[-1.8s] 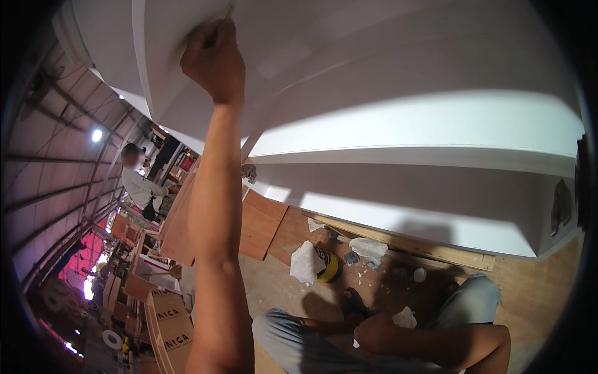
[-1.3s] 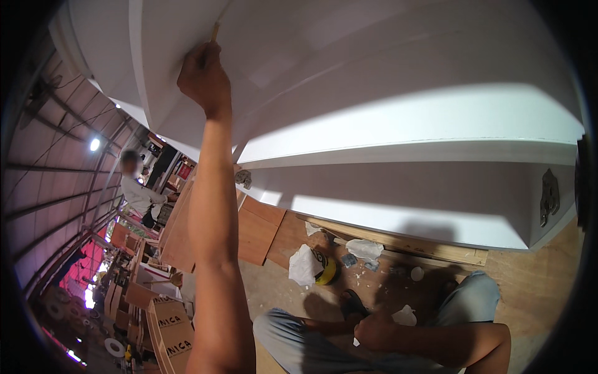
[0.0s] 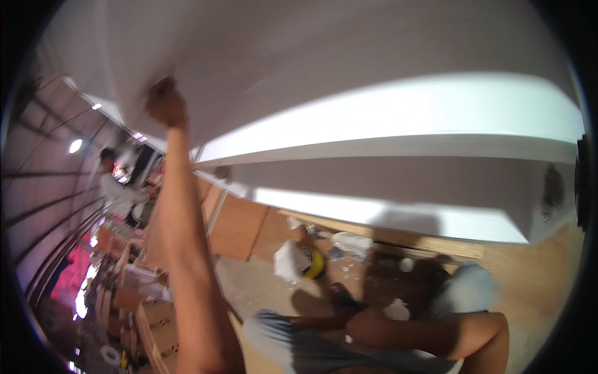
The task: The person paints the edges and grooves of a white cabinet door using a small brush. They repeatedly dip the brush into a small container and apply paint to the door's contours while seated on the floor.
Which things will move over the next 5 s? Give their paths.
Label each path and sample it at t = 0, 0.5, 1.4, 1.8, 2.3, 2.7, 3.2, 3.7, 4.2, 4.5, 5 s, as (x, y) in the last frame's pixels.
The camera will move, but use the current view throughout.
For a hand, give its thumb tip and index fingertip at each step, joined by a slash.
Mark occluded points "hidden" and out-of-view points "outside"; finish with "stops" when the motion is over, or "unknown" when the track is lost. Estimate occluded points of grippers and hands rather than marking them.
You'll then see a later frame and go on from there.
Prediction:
small yellow-handled paintbrush: (171, 75) (263, 159) (380, 263) (395, 261) (400, 266) (396, 272) (385, 274) (271, 290) (163, 134) (177, 91) (175, 84)
crumpled white wiping rag: (396, 310) (391, 309) (416, 335) (417, 335) (415, 334) (414, 335) (401, 312) (396, 307) (390, 298) (386, 309) (386, 312)
left hand: (164, 84)/(166, 83) (230, 265)/(231, 254) (394, 268)/(393, 269) (400, 264)/(399, 264) (402, 264)/(400, 261) (395, 265)/(397, 263) (367, 267)/(370, 266) (260, 288)/(261, 283) (165, 152)/(166, 142) (182, 99)/(186, 98) (181, 89)/(184, 87)
right hand: (356, 339)/(359, 336) (359, 337)/(358, 333) (381, 359)/(380, 353) (380, 358)/(379, 351) (380, 357)/(379, 349) (376, 356)/(376, 354) (369, 330)/(372, 327) (360, 337)/(355, 335) (352, 330)/(349, 321) (348, 336)/(352, 333) (350, 336)/(352, 333)

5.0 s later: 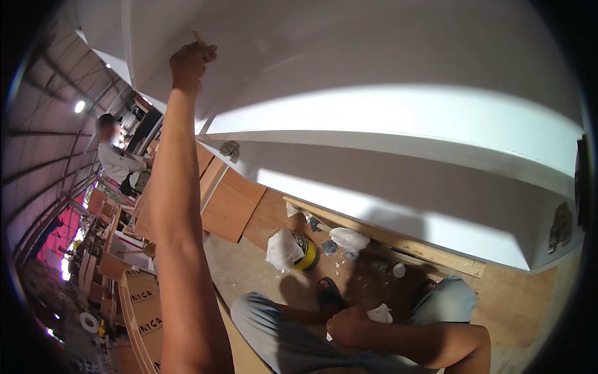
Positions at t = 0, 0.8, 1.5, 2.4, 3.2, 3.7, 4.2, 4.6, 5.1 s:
small yellow-handled paintbrush: (199, 39) (198, 36) (204, 33) (205, 33) (204, 36) (195, 64) (188, 96) hidden hidden
crumpled white wiping rag: (378, 314) (378, 315) (379, 315) (379, 315) (379, 315) (322, 330) outside (509, 357) (390, 320)
left hand: (205, 46)/(208, 44) (201, 40)/(205, 41) (206, 33)/(213, 32) (206, 33)/(212, 32) (205, 35)/(213, 34) (199, 51)/(208, 48) (181, 113)/(185, 105) (175, 164)/(181, 154) (234, 226)/(236, 221)
right hand: (339, 333)/(341, 330) (334, 339)/(339, 334) (342, 333)/(342, 328) (341, 335)/(342, 332) (341, 335)/(342, 333) (332, 333)/(330, 329) outside unknown

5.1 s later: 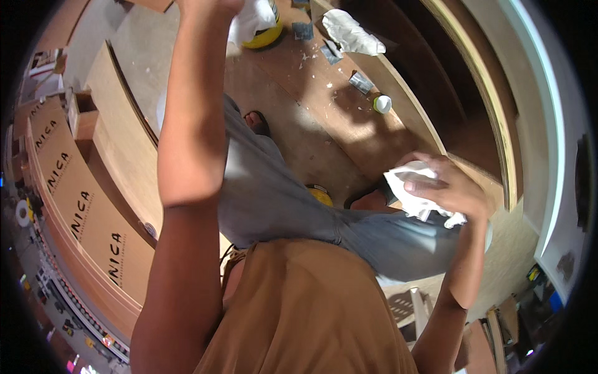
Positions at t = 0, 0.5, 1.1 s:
crumpled white wiping rag: (418, 192) (392, 198) (380, 257)
left hand: outside outside (239, 85)/(243, 84)
right hand: (407, 187)/(407, 168) (386, 202)/(386, 192) (376, 249)/(373, 234)

